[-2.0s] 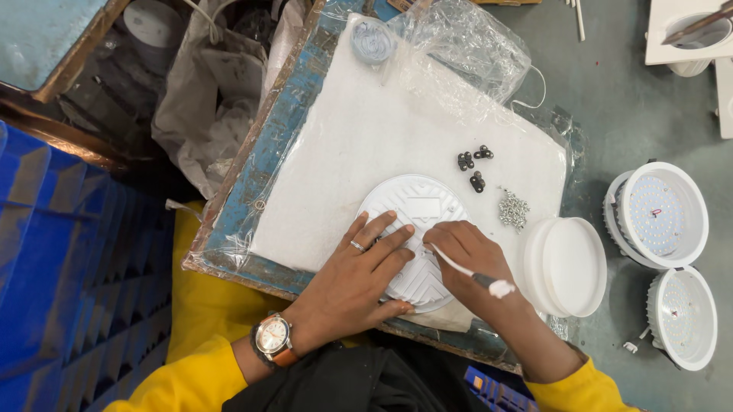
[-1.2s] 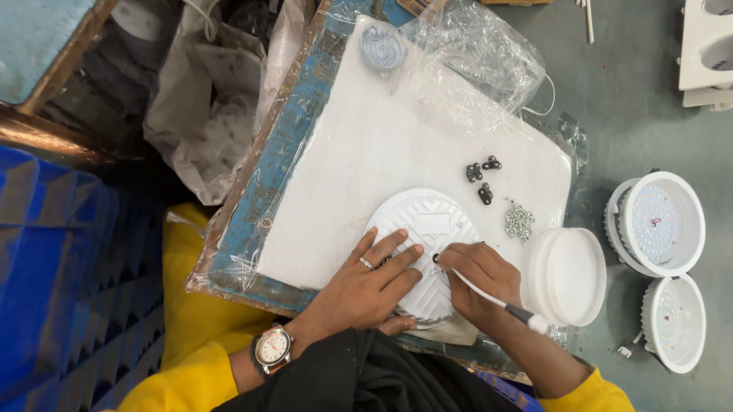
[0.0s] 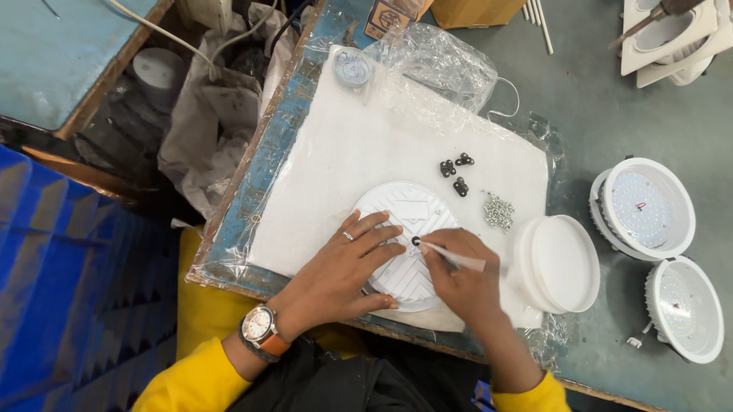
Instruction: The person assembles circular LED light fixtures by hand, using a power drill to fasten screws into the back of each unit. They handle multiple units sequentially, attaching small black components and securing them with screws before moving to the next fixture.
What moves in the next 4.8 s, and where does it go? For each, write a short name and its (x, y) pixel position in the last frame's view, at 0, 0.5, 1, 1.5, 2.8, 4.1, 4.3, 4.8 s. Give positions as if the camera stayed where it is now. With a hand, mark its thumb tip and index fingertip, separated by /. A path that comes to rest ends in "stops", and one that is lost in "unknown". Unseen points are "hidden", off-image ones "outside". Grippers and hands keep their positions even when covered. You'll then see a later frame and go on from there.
small black cable clamp: (460, 188) (460, 188) (460, 188) (460, 188) (460, 188) (457, 206) (465, 211) (415, 246)
left hand: (392, 308)/(403, 251) (396, 318)/(405, 262) (401, 329)/(412, 273) (398, 328)/(407, 270) (394, 319)/(407, 263) (393, 319)/(402, 264) (397, 319)/(405, 264) (395, 317)/(409, 266)
right hand: (423, 245)/(426, 240) (428, 257)/(429, 250) (438, 257)/(432, 254) (433, 254)/(430, 250) (465, 183)/(464, 178) (453, 212)/(454, 193) (457, 221)/(465, 199) (426, 255)/(419, 241)

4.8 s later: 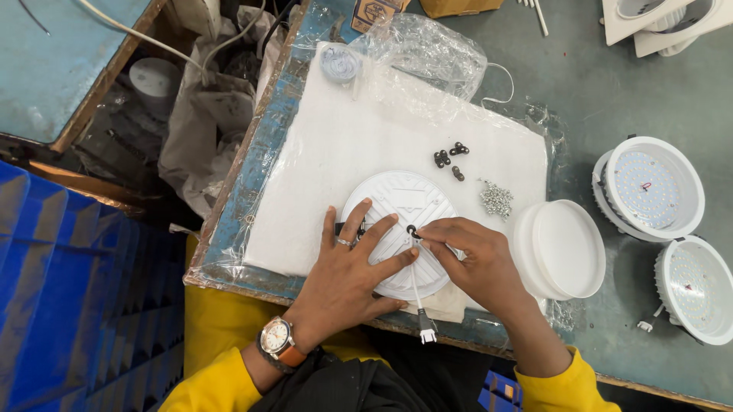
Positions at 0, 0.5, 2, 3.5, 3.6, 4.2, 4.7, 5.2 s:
green electric screwdriver: hidden hidden outside (585, 218) (585, 215) (577, 224) (573, 220) (590, 203)
left hand: (402, 310)/(413, 257) (398, 310)/(409, 264) (403, 242)/(399, 242) (405, 252)/(398, 252) (411, 267)/(397, 252) (415, 272)/(404, 242) (414, 275)/(408, 224) (414, 270)/(404, 219)
right hand: (430, 246)/(422, 231) (423, 251)/(413, 238) outside (710, 288)/(585, 180) (727, 291)/(598, 180) (708, 291)/(569, 195) (687, 268)/(532, 186) (709, 259)/(559, 180)

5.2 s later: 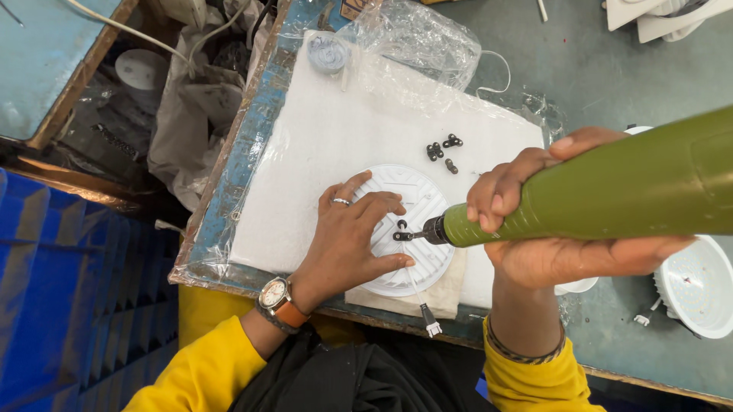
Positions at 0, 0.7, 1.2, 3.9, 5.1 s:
round white LED fixture with cable: (639, 132) (639, 132) (639, 132) (639, 132) (313, 177)
white round diffuser cover: (576, 283) (576, 283) (576, 283) (576, 283) (562, 294)
green electric screwdriver: (590, 192) (539, 194) hidden outside outside
left hand: (409, 264)/(398, 212) (403, 314)/(416, 257) (390, 306)/(436, 240) (200, 6)/(195, 6) (262, 167)/(278, 142)
right hand: (711, 250)/(554, 169) (644, 179)/(565, 125) (583, 162)/(567, 134) (627, 240)/(642, 218) (579, 344)/(594, 338)

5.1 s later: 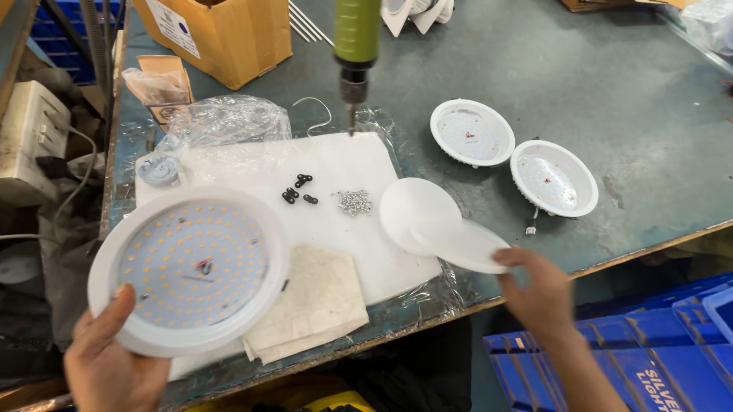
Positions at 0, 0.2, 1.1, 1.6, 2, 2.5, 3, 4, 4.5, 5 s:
round white LED fixture with cable: (189, 270) (197, 279) (352, 248) (364, 257) (348, 250) (339, 250) (324, 256) (321, 247) (332, 277) (335, 292)
white round diffuser cover: (464, 245) (626, 403) (358, 277) (365, 278) (347, 272) (334, 268) (319, 261) hidden hidden hidden
left hand: (126, 288)/(142, 259) (133, 291)/(148, 271) (326, 307)/(294, 230) (341, 311)/(319, 288) (320, 299)/(281, 231) (309, 268)/(293, 249) (284, 249)/(276, 237) (300, 277)/(263, 251) (317, 298)/(276, 241) (298, 314)/(234, 242)
right hand: (507, 276)/(512, 264) (616, 320)/(627, 306) (368, 279)/(374, 246) (358, 297)/(400, 269) (364, 272)/(388, 240) (352, 266)/(370, 224) (336, 259)/(362, 202) (361, 261)/(353, 204) (301, 292)/(305, 259) (299, 241)/(296, 264)

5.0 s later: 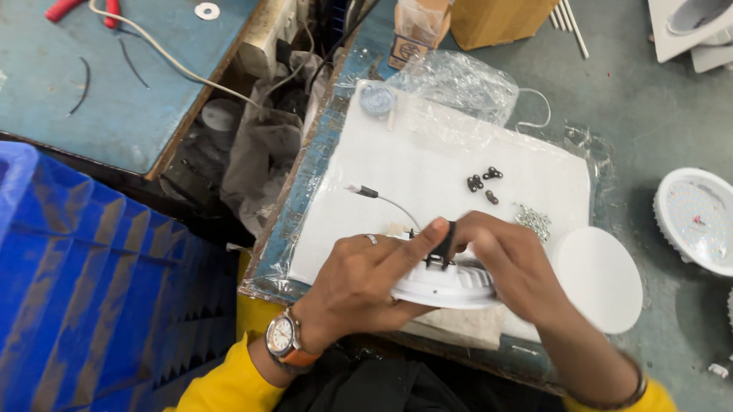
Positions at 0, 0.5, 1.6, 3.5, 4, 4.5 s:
round white LED fixture with cable: (441, 284) (436, 285) (461, 284) (466, 272) (466, 280) (464, 286)
green electric screwdriver: hidden hidden hidden hidden outside (705, 310)
small silver screw: hidden hidden (539, 239) (477, 281) (478, 287) (478, 291)
left hand: (443, 302)/(438, 211) (439, 307)/(440, 221) (463, 308)/(483, 232) (475, 300)/(496, 222) (478, 306)/(496, 226) (478, 310)/(499, 234)
right hand: (482, 239)/(450, 251) (450, 285)/(459, 257) (539, 230)/(536, 228) unknown

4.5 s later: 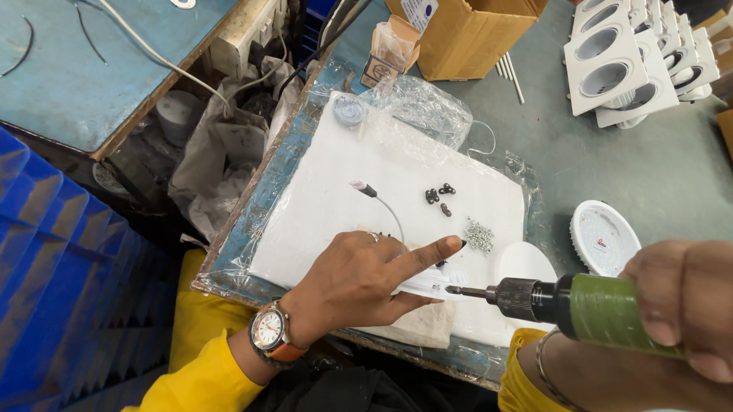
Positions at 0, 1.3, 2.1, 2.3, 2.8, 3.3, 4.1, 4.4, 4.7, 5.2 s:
round white LED fixture with cable: (424, 283) (420, 271) (408, 285) (419, 292) (411, 314) (400, 304) (413, 295) (421, 303) (424, 309) (420, 309)
green electric screwdriver: (607, 309) hidden hidden hidden hidden (633, 107) stops
left hand: (434, 307)/(457, 235) (445, 300)/(466, 236) (407, 308)/(395, 256) (427, 315)/(407, 271) (419, 344)/(432, 241) (393, 333)/(409, 251) (426, 323)/(439, 245) (430, 329)/(448, 251) (419, 331)/(454, 258) (415, 326)/(451, 257)

